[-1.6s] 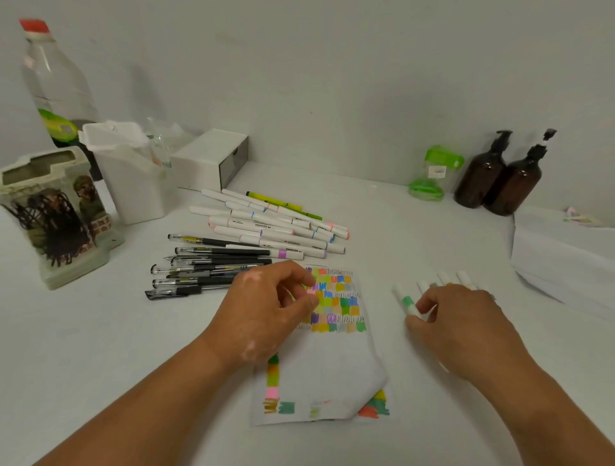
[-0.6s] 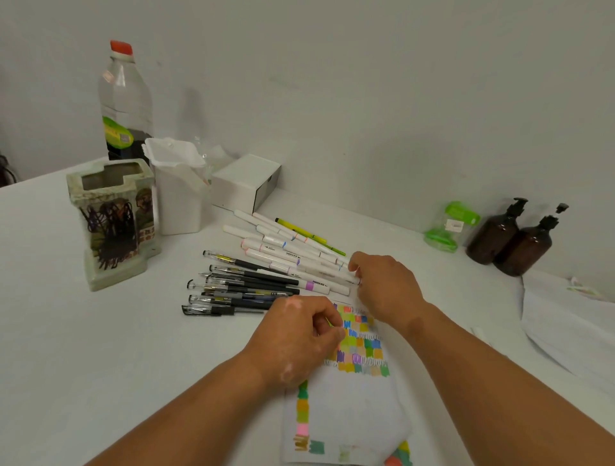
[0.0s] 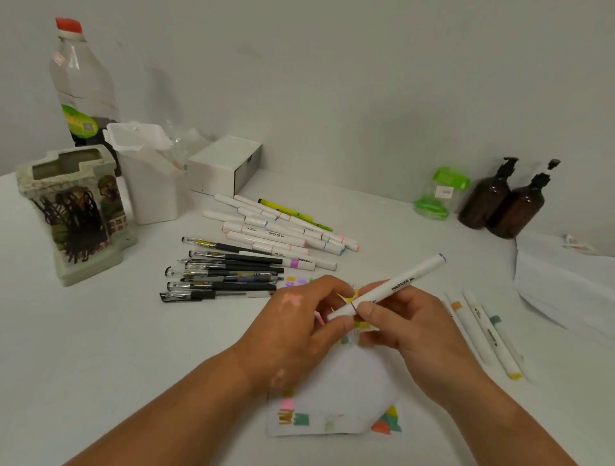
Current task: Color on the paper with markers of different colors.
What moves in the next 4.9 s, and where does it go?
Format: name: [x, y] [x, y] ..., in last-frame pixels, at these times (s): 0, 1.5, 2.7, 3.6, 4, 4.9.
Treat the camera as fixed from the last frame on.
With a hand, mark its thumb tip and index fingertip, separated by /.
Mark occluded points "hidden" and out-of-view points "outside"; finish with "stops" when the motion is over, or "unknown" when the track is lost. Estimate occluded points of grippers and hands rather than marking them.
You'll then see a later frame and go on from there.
white marker with dark purple end: [386, 287] [406, 322] [389, 332] [452, 305] [450, 302] [413, 307]
white cap of dark purple marker: [339, 313] hidden hidden [305, 295] [338, 303] [340, 301]
left hand: [353, 318]/[358, 295] [344, 382]/[333, 313] [345, 383]/[334, 313] [302, 301]/[326, 273] [334, 310]/[344, 303] [331, 301]/[348, 301]
right hand: [357, 307]/[356, 295] [351, 327]/[354, 329] [341, 337]/[342, 334] [393, 297]/[394, 303] [398, 298]/[401, 302] [388, 302]/[376, 298]

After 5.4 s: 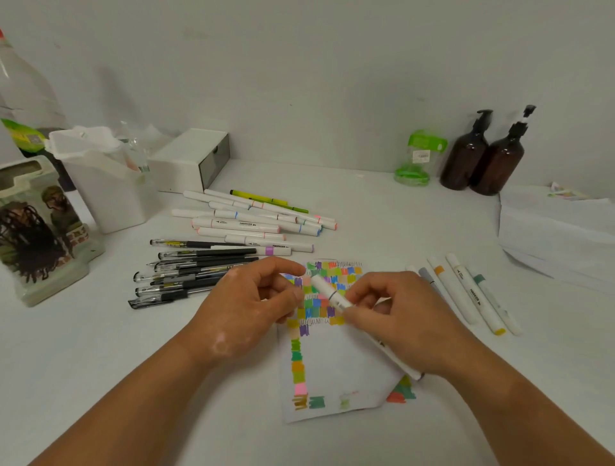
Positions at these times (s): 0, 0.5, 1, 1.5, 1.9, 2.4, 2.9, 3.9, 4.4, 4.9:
white marker with dark purple end: [365, 325] [404, 316] [408, 326] [413, 337] [413, 337] [413, 337] [413, 337] [413, 337] [413, 337] hidden
white marker with light purple end: [271, 243] [271, 243] [271, 243] [312, 246] [334, 291] [363, 293] [398, 289] [370, 309] [375, 307] [410, 278]
white cap of dark purple marker: [322, 285] [383, 276] hidden hidden hidden hidden hidden hidden hidden hidden
white cap of light purple marker: hidden hidden hidden hidden [286, 288] hidden hidden hidden hidden [286, 275]
left hand: [300, 292]/[306, 274] [298, 287]/[301, 281] [294, 284]/[298, 281] [289, 276]/[291, 276] [308, 292]/[311, 271] [335, 307]/[350, 288] [331, 359]/[319, 297] [330, 368]/[318, 301] [329, 367]/[317, 301] [289, 282]/[294, 255]
right hand: [340, 311]/[344, 308] [392, 289]/[403, 292] [297, 247]/[288, 235] [340, 257]/[334, 250] [368, 299]/[359, 289] [331, 304]/[331, 296] [361, 293]/[353, 295] [323, 319]/[323, 318] [327, 318]/[331, 315] [366, 276]/[368, 275]

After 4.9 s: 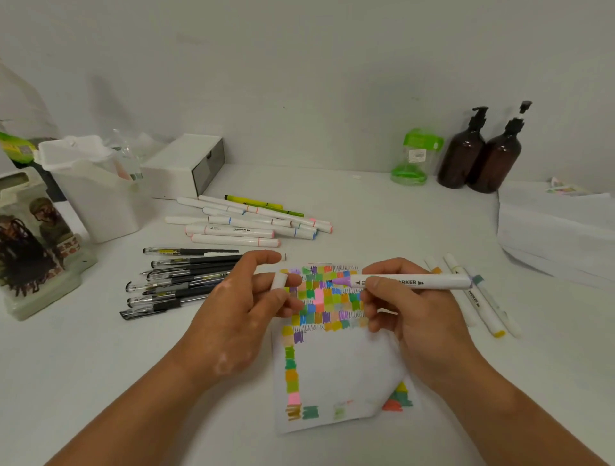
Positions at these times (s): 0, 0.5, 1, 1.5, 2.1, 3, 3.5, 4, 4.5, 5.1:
white marker with light purple end: [406, 282] [394, 283] [370, 295] [274, 215] outside outside outside outside hidden hidden
white marker with purple band: [252, 256] [252, 256] [252, 256] [252, 256] [252, 256] [252, 256] [252, 256] [252, 256] [278, 259] [314, 263]
white cap of light purple marker: [279, 282] [305, 298] [308, 308] hidden hidden hidden hidden hidden hidden hidden
left hand: [283, 289]/[286, 262] [307, 307]/[320, 288] [312, 310]/[328, 302] [216, 264]/[231, 257] unknown
right hand: [360, 281]/[362, 281] [361, 289]/[360, 288] [343, 302]/[342, 298] [340, 308]/[347, 285] outside outside outside [299, 324]/[307, 324] [324, 310]/[328, 309] [333, 293]/[347, 287]

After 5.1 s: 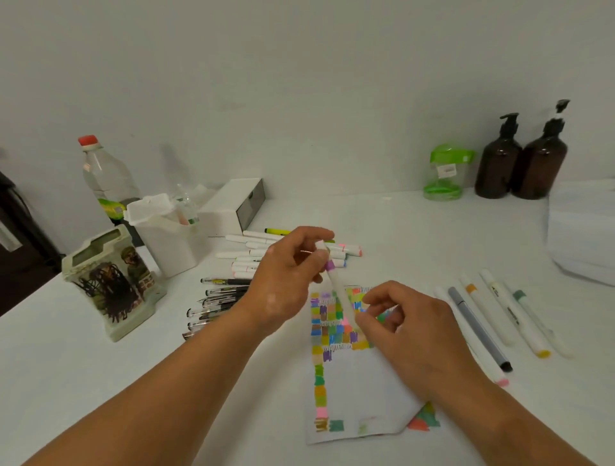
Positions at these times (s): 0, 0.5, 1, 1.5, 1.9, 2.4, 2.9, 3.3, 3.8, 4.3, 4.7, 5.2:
white marker with purple band: [338, 286] [348, 308] [375, 313] [378, 329] [373, 336] [374, 335] [375, 333] [399, 307] [390, 297] [366, 308] [363, 315] [405, 336]
white cap of purple-banded marker: [322, 250] [306, 310] hidden hidden hidden hidden hidden hidden [320, 302] [325, 317] [321, 314] [385, 297]
left hand: [323, 250]/[334, 234] [314, 307]/[320, 306] [345, 318]/[356, 314] [344, 384]/[342, 325] [343, 386]/[341, 325] [342, 386]/[341, 324] [342, 386]/[342, 326] [314, 307]/[324, 301] [322, 307]/[322, 308] [330, 320]/[330, 319] [326, 317]/[332, 313] [344, 383]/[343, 315]
right hand: [353, 314]/[364, 307] [362, 308]/[362, 301] [343, 320]/[348, 312] [343, 339]/[345, 344] [341, 345]/[344, 350] [342, 342]/[345, 346] [346, 336]/[350, 342] [367, 310]/[371, 315] [373, 301]/[372, 302] [350, 309]/[356, 312] [353, 313]/[351, 310] [387, 318]/[400, 318]

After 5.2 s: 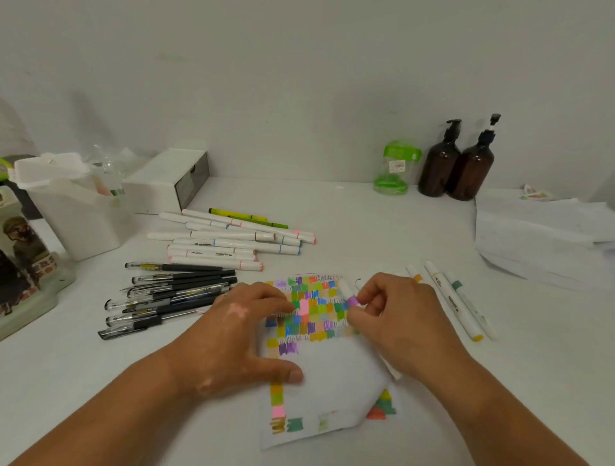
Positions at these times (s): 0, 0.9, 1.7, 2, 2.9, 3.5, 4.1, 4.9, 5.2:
white marker with purple band: [367, 327] hidden hidden hidden [391, 318] stops
white marker with peach-pink end: [216, 262] [216, 262] [242, 267] [264, 277] [315, 312] [324, 327] [325, 328] [346, 309] [351, 296]
white cap of peach-pink marker: hidden hidden hidden [310, 299] hidden hidden hidden hidden [253, 307]
left hand: [304, 380]/[300, 306] [269, 408]/[272, 318] [267, 411]/[271, 319] [291, 351]/[287, 303] [290, 331]/[297, 322] [294, 387]/[288, 320] [293, 389]/[287, 320] [284, 364]/[282, 309] [257, 314]/[262, 293]
right hand: [346, 308]/[358, 308] [395, 291]/[399, 298] [287, 272]/[292, 269] [310, 310]/[321, 309] [279, 327]/[290, 314] [289, 338]/[291, 337] [292, 342]/[295, 343] [313, 319]/[313, 323] [317, 301]/[322, 301]

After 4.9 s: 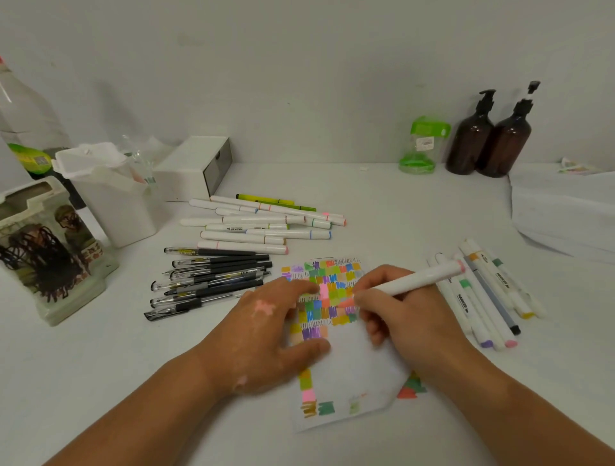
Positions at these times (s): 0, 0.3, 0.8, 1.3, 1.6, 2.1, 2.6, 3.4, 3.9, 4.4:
white marker with peach-pink end: [406, 283] [420, 266] [390, 279] [369, 273] [362, 329] [432, 301] [430, 302] stops
white marker with blue end: [290, 233] [290, 233] [290, 233] [290, 233] [290, 233] [290, 233] [290, 234] [341, 229] [356, 290] [367, 296]
white cap of peach-pink marker: hidden [297, 286] [317, 295] [306, 284] [307, 290] [412, 255] hidden hidden hidden hidden
left hand: [329, 341]/[323, 289] [301, 294]/[303, 274] [312, 300]/[328, 287] [303, 287]/[319, 278] [305, 295]/[313, 281] [306, 301]/[310, 299] [309, 303]/[313, 305] [309, 302]/[312, 302] [322, 310]/[332, 304] [332, 309]/[340, 304]
right hand: [356, 299]/[357, 301] [362, 279]/[367, 279] [357, 288]/[355, 286] [364, 277]/[345, 273] [349, 314]/[343, 310] [417, 277]/[426, 276] [313, 238]/[307, 229] [342, 239]/[334, 228] [330, 310]/[330, 294] [332, 310]/[332, 296]

